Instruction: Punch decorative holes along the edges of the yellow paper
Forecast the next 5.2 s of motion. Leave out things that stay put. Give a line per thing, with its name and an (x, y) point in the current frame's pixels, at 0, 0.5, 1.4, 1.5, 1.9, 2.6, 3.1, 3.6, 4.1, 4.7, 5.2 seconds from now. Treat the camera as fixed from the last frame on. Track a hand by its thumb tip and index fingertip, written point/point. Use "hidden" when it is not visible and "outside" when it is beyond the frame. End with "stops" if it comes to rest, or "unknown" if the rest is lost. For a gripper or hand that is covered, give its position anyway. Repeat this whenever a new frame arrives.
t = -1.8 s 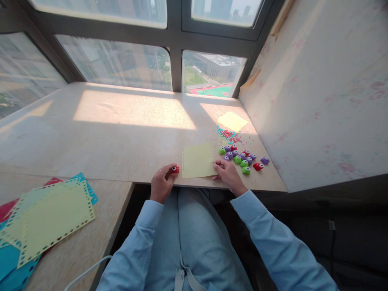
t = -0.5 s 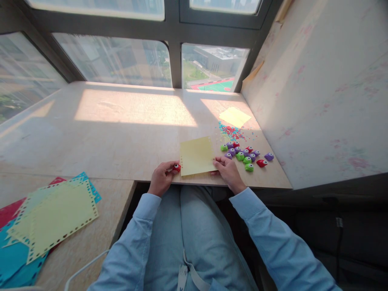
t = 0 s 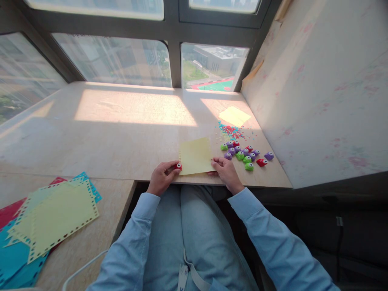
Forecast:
left hand: (179, 170)/(179, 162) (175, 164)/(174, 161) (178, 168)/(178, 165) (178, 167)/(178, 164) (178, 169)/(178, 165) (178, 168)/(178, 164) (178, 168)/(178, 164) (174, 163)/(173, 162) (179, 168)/(179, 164) (174, 163)/(173, 162) (177, 163)/(176, 162)
right hand: (210, 162)/(208, 161) (204, 166)/(201, 160) (192, 166)/(189, 161) (192, 166)/(188, 161) (193, 166)/(189, 161) (194, 164)/(190, 158) (194, 164)/(190, 159) (202, 157)/(198, 154) (195, 165)/(192, 161) (200, 159)/(196, 157) (196, 163)/(193, 159)

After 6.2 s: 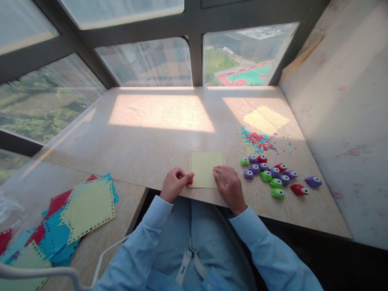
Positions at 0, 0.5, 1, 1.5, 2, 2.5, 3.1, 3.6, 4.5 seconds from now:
red craft punch: (190, 180) (191, 180) (190, 179) (189, 179) (190, 179) (187, 177) (180, 178) (165, 173) (167, 179)
left hand: (194, 173)/(185, 178) (192, 173)/(186, 177) (191, 175)/(186, 175) (196, 174)/(189, 181) (195, 173)/(187, 177) (188, 171)/(186, 178) (179, 181)/(182, 175) (164, 175)/(167, 169) (166, 180)/(173, 179)
right hand: (216, 173)/(212, 171) (216, 173)/(212, 171) (216, 174)/(211, 173) (215, 175)/(211, 174) (215, 175)/(211, 175) (210, 176)/(209, 174) (206, 180)/(207, 173) (208, 179)/(208, 173) (178, 186)/(175, 182)

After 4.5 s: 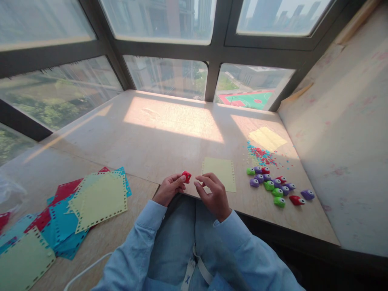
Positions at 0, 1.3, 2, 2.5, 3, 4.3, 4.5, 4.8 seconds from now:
red craft punch: (186, 176) (186, 177) (170, 167) stops
purple craft punch: (254, 183) (254, 183) (254, 183) (254, 183) (254, 183) (246, 186) (242, 186) (241, 186)
left hand: (186, 177)/(188, 178) (188, 178)/(188, 178) (171, 168)/(171, 164) (170, 168)/(168, 162) (200, 183)/(204, 179) (230, 191)/(228, 182) (229, 189)/(227, 183) (229, 188)/(228, 182)
right hand: (197, 183)/(195, 180) (194, 179)/(192, 183) (220, 176)/(221, 180) (257, 156)/(258, 155) (258, 167)/(260, 171) (247, 187)/(245, 182) (243, 187)/(240, 182) (245, 186)/(238, 182)

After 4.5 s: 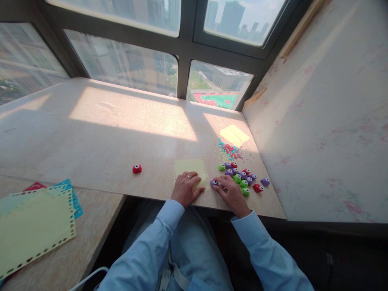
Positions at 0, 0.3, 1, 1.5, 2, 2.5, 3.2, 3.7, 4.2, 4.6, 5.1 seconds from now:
right hand: (215, 184)/(212, 180) (216, 183)/(211, 179) (212, 184)/(209, 179) (212, 188)/(210, 184) (211, 186)/(210, 181) (212, 186)/(210, 180) (212, 187)/(210, 181) (213, 180)/(214, 181) (208, 180)/(212, 179) (208, 182)/(211, 177) (211, 185)/(211, 180)

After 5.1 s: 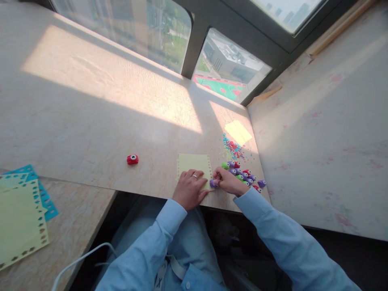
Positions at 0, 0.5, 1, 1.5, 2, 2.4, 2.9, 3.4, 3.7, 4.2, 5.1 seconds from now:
purple craft punch: (213, 184) (214, 182) (214, 182) (217, 179) (226, 179) (229, 187) (198, 193) (168, 182) (173, 183) stops
left hand: (209, 191)/(207, 183) (208, 191)/(207, 183) (208, 192)/(206, 183) (208, 192)/(206, 183) (208, 192)/(205, 184) (210, 193)/(210, 185) (200, 194)/(201, 185) (168, 184)/(170, 177) (174, 186)/(173, 178) stops
right hand: (213, 183)/(214, 178) (213, 183)/(214, 178) (215, 182)/(214, 179) (218, 182)/(214, 178) (225, 179)/(224, 176) (234, 185)/(231, 184) (208, 196)/(205, 195) (218, 189)/(218, 182) (216, 187)/(218, 180) (211, 184)/(209, 184) (210, 176)/(209, 172)

